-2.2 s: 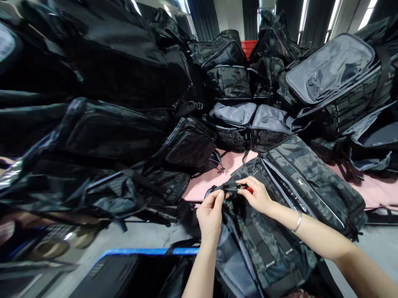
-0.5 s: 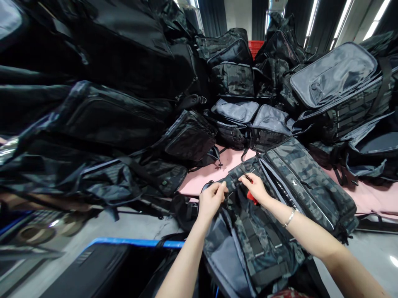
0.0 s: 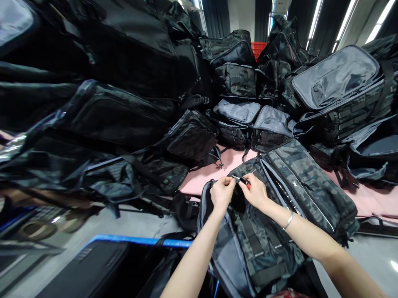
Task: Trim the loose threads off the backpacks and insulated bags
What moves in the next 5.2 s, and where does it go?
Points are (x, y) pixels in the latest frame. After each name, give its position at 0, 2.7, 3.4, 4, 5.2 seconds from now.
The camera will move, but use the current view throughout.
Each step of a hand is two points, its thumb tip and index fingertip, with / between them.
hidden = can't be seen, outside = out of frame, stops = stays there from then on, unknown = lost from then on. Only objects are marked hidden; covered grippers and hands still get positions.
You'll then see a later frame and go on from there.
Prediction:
camouflage backpack: (274, 214) (274, 213) (270, 201) (264, 186) (259, 183)
red-handled thread snips: (244, 182) (248, 179) (297, 212) (292, 225) (293, 248)
left hand: (233, 180)/(234, 182) (224, 174)/(223, 172) (235, 187)/(235, 183) (270, 244)/(270, 243) (262, 239)/(261, 235)
right hand: (242, 183)/(242, 181) (243, 177)/(243, 177) (294, 208)/(291, 206) (286, 224)/(283, 218) (289, 241)/(284, 239)

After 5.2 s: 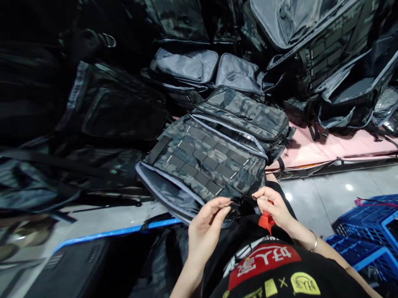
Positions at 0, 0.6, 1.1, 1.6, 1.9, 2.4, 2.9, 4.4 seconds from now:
camouflage backpack: (215, 153) (215, 153) (214, 152) (220, 157) (221, 158) (219, 157) (219, 155) (213, 160)
red-handled thread snips: (261, 207) (264, 214) (265, 207) (274, 207) (271, 205) (263, 191) (196, 174) (256, 154)
left hand: (228, 208)/(227, 205) (227, 216)/(232, 218) (228, 212)/(231, 210) (197, 182)/(199, 180) (192, 177)/(192, 180) (176, 177)/(178, 181) (175, 177)/(177, 180) (168, 208)/(167, 202)
right hand: (256, 202)/(253, 201) (255, 217)/(252, 214) (259, 204)/(258, 203) (272, 198)/(270, 196) (270, 198)/(269, 196) (258, 194)/(258, 189) (191, 179)/(193, 171) (251, 150)/(251, 153)

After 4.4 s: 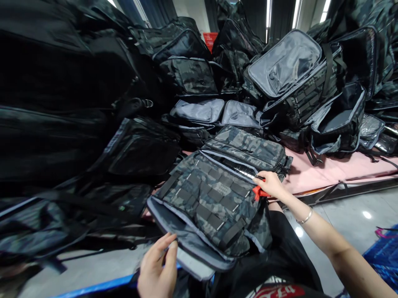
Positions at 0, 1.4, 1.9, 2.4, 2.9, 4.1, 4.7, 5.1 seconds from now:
camouflage backpack: (221, 190) (219, 185) (236, 173) (228, 172) (226, 176) stops
red-handled thread snips: (259, 182) (290, 165) (319, 203) (277, 230) (285, 233) (269, 220) (276, 231) (292, 225)
right hand: (254, 178)/(254, 181) (289, 162)/(290, 156) (312, 200)/(315, 197) (273, 231)/(275, 223) (280, 231)/(281, 225) (267, 221)/(266, 217) (273, 235)/(271, 226) (291, 222)/(288, 218)

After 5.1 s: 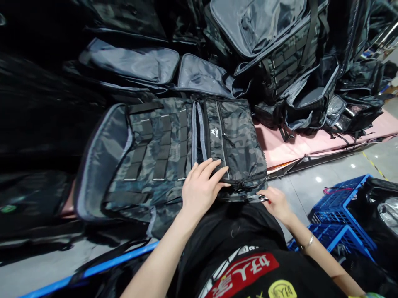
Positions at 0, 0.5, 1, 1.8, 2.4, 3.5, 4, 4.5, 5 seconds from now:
camouflage backpack: (180, 157) (179, 155) (179, 156) (181, 156) (180, 159) (200, 160) (174, 188) (175, 138) (173, 133)
red-handled thread snips: (262, 199) (256, 201) (257, 203) (256, 202) (265, 181) (272, 186) (287, 169) (274, 108) (287, 103)
left hand: (225, 180)/(226, 168) (222, 168)/(219, 164) (240, 184)/(241, 172) (242, 179)/(242, 176) (243, 178)/(241, 176) (189, 230)/(174, 215) (78, 205)/outside (156, 121)/(156, 93) (208, 118)/(209, 114)
right hand: (261, 196)/(258, 193) (258, 195)/(255, 198) (260, 196)/(253, 197) (259, 196)/(253, 199) (269, 183)/(264, 181) (267, 186)/(266, 184) (277, 170)/(281, 166) (259, 94)/(265, 102) (283, 91)/(273, 95)

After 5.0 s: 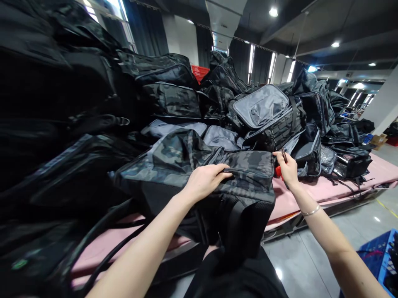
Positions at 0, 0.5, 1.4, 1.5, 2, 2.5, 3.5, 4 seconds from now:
camouflage backpack: (205, 186) (202, 182) (210, 186) (212, 189) (205, 181) (205, 177) (212, 201) (219, 230)
red-handled thread snips: (283, 161) (269, 173) (273, 178) (279, 187) (231, 263) (272, 233) (292, 177) (289, 231)
left hand: (230, 174)/(229, 171) (226, 180)/(227, 174) outside outside (213, 277)/(218, 274) (234, 281)/(240, 280) unknown
right hand: (279, 154)/(273, 155) (259, 173)/(259, 166) (263, 176)/(265, 167) (266, 184)/(272, 171) (233, 267)/(228, 261) (267, 238)/(265, 225) (284, 177)/(283, 175) (283, 230)/(285, 228)

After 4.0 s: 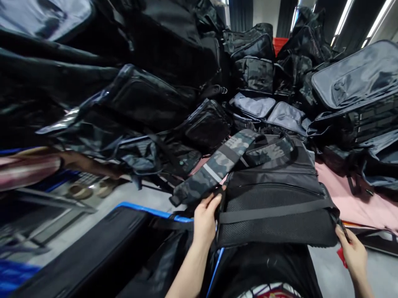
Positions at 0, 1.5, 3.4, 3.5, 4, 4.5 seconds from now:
camouflage backpack: (274, 195) (269, 201) (258, 162) (260, 163) (296, 180) (253, 178)
red-handled thread snips: (344, 236) hidden (349, 198) (348, 199) outside (304, 189)
left hand: (221, 195)/(222, 189) (163, 233)/(165, 225) unknown

